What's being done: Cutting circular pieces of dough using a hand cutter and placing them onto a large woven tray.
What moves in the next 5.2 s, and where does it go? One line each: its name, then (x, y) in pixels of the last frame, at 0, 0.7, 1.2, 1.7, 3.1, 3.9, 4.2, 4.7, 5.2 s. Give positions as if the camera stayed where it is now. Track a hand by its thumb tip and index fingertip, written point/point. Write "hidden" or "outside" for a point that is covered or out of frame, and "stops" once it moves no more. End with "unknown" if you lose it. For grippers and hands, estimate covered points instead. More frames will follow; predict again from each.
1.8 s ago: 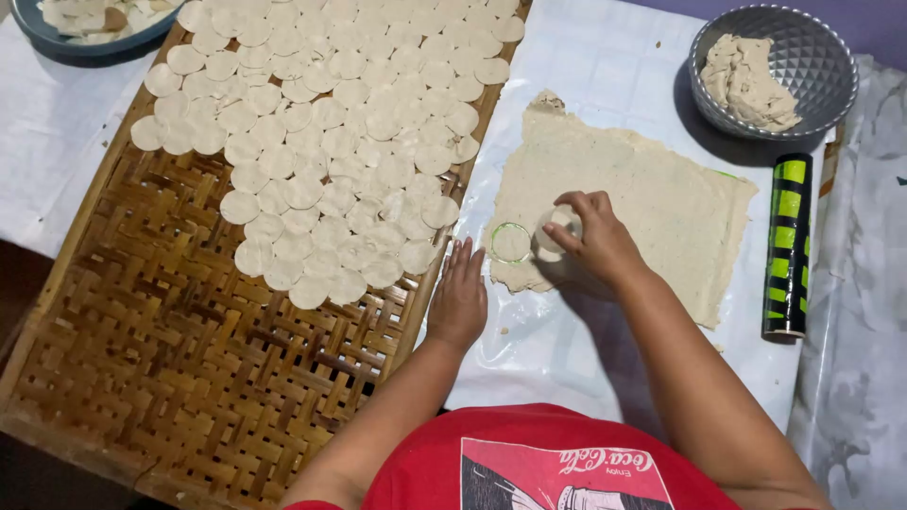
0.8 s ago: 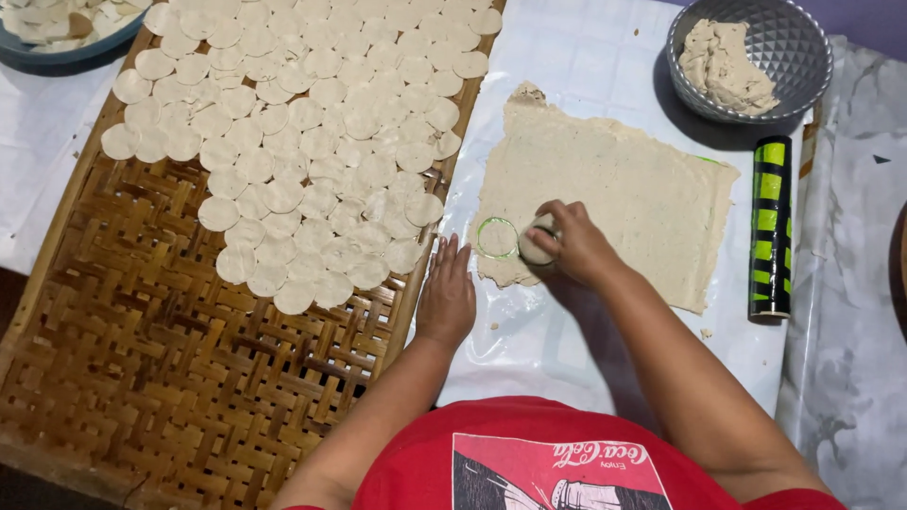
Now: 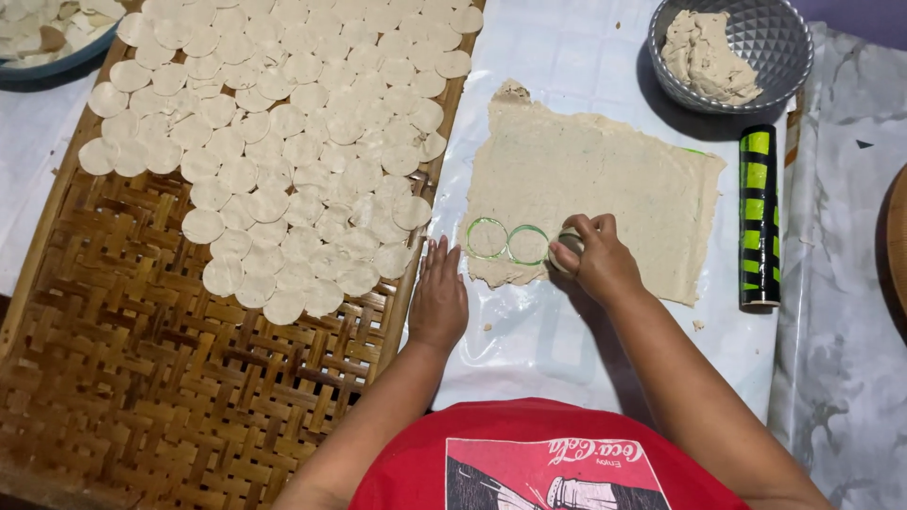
clear round dough cutter: (567, 251) (576, 247) (576, 247) (570, 243) (645, 246) (654, 270) (665, 260) (689, 234) (684, 234)
yellow plastic spatula: hidden (646, 318) (733, 306) (736, 277) stops
right hand: (552, 249)/(565, 230) (645, 351)/(671, 338) (718, 325)/(754, 332) (563, 251)/(571, 218) (636, 233)/(646, 219) (646, 256)/(658, 244) (660, 250)/(668, 241) (681, 223)/(691, 208) (679, 218)/(692, 207)

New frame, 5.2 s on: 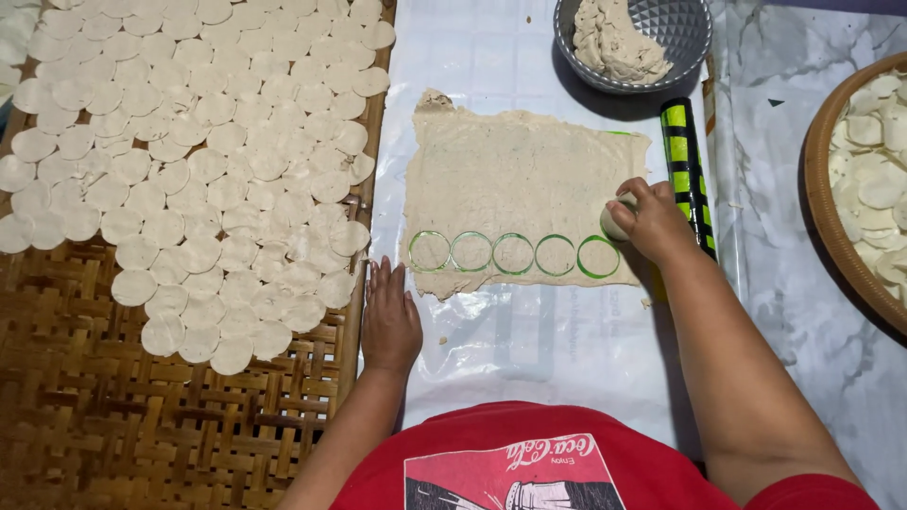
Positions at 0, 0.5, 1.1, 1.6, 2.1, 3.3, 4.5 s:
clear round dough cutter: (619, 218) (581, 217) (574, 220) (537, 219) (528, 219) (483, 221) (444, 229)
right hand: (610, 204)/(622, 192) (566, 211)/(577, 195) (558, 214)/(566, 202) (522, 214)/(530, 198) (515, 213)/(525, 201) (467, 218)/(479, 206) (425, 229)/(430, 213)

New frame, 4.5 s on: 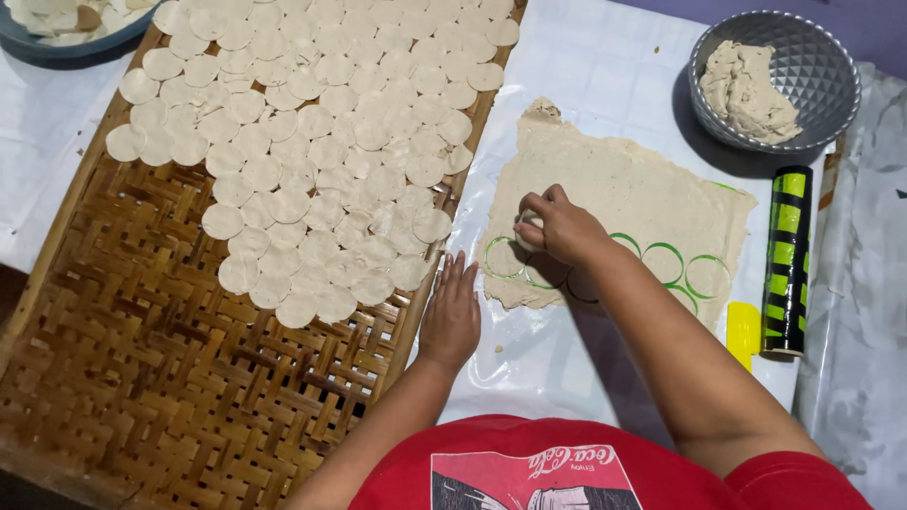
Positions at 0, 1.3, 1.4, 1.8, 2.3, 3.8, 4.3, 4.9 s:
clear round dough cutter: (530, 229) (513, 192) (517, 188) (562, 193) (555, 199) (648, 201) (653, 214) (696, 210)
right hand: (514, 226)/(521, 210) (497, 180)/(511, 168) (501, 179)/(514, 167) (549, 186)/(560, 170) (540, 192)/(551, 180) (640, 185)/(650, 176) (640, 203)/(649, 196) (688, 195)/(697, 185)

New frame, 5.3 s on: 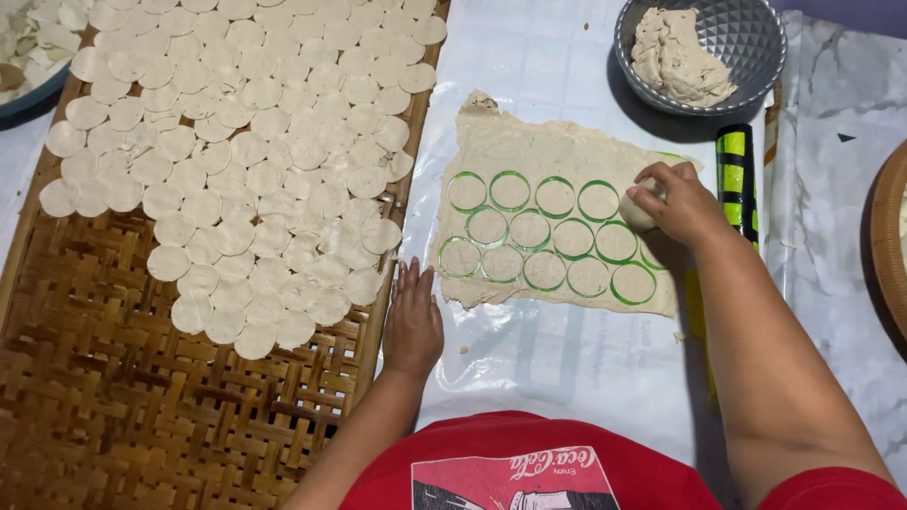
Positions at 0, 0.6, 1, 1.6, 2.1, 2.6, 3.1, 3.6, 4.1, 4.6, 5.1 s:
clear round dough cutter: (641, 204) (663, 182) (681, 168) (671, 178) (638, 161) (622, 165) (609, 154) (579, 160) (578, 164) (532, 159) (529, 163)
right hand: (630, 194)/(641, 182) (657, 166)/(666, 161) (674, 153)/(686, 143) (662, 158)/(675, 152) (628, 145)/(642, 135) (615, 149)/(626, 144) (600, 139)/(615, 129) (565, 146)/(577, 140) (566, 148)/(578, 140) (518, 149)/(528, 139) (515, 149)/(527, 141)

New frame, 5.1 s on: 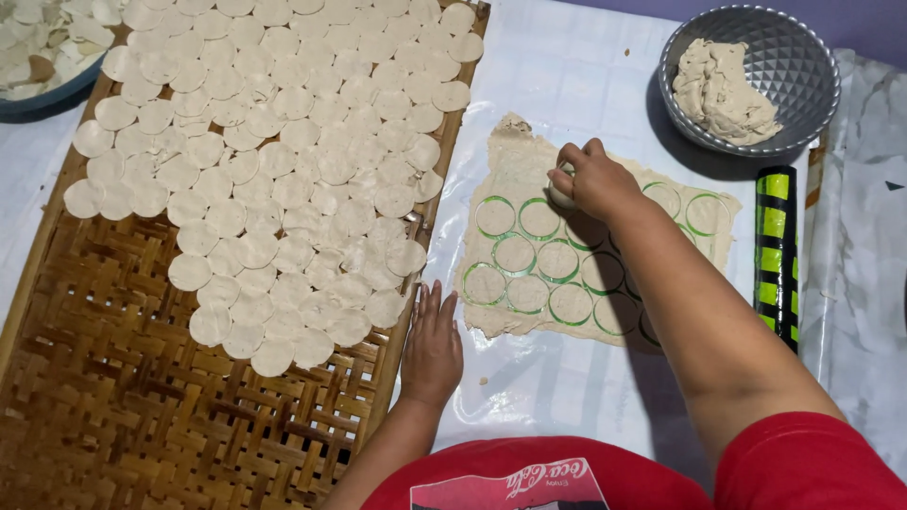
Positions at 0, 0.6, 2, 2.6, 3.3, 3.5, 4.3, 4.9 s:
clear round dough cutter: (564, 187) (509, 177) (591, 112) stops
lump of dough trimmings: hidden hidden (511, 126) (460, 303) (471, 288) (466, 277) (530, 316) (586, 349)
left hand: (451, 326)/(452, 293) (452, 324)/(450, 292) (452, 322)/(450, 289) (434, 323)/(418, 280) (439, 318)/(428, 282) (439, 316)/(429, 282) stops
right hand: (551, 171)/(563, 162) (500, 170)/(510, 160) (508, 142)/(499, 103) (460, 315)/(450, 295) (479, 268)/(475, 230) (475, 265)/(473, 252) (471, 332)/(480, 310) (622, 369)/(630, 352)

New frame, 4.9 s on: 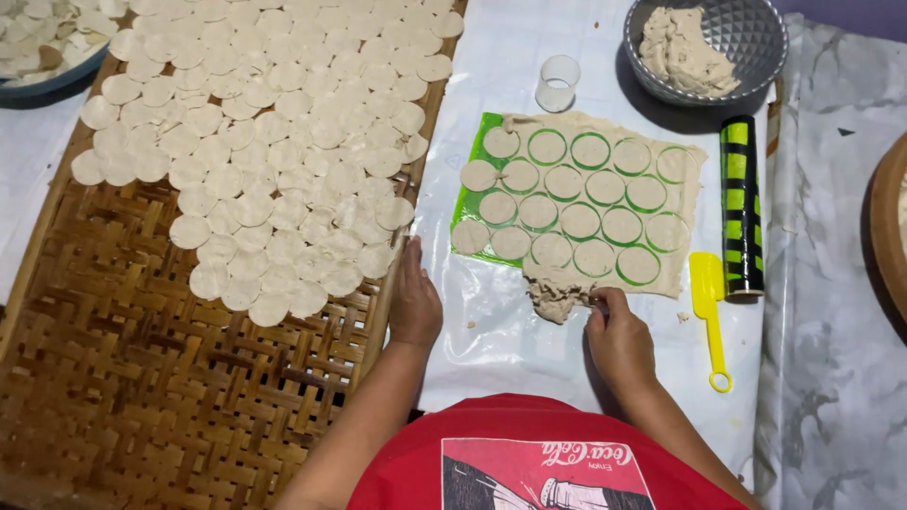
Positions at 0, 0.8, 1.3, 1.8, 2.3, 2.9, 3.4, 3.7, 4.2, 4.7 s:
yellow plastic spatula: (709, 309) (709, 309) (715, 277) (772, 279) stops
green and black rolling pin: (740, 208) (750, 144) stops
lump of dough trimmings: (558, 295) (551, 284) (551, 284) (551, 284) (586, 294) (601, 289) (613, 285) (644, 289) (655, 275) (663, 252)
right hand: (592, 312)/(599, 297) (725, 207)/(758, 171) (656, 308)/(662, 289) (612, 290)/(615, 276) (600, 297)/(591, 285) (579, 275)/(583, 272) (611, 292)/(640, 274) (637, 301)/(655, 276) (655, 300)/(665, 265) (673, 273)/(674, 241)

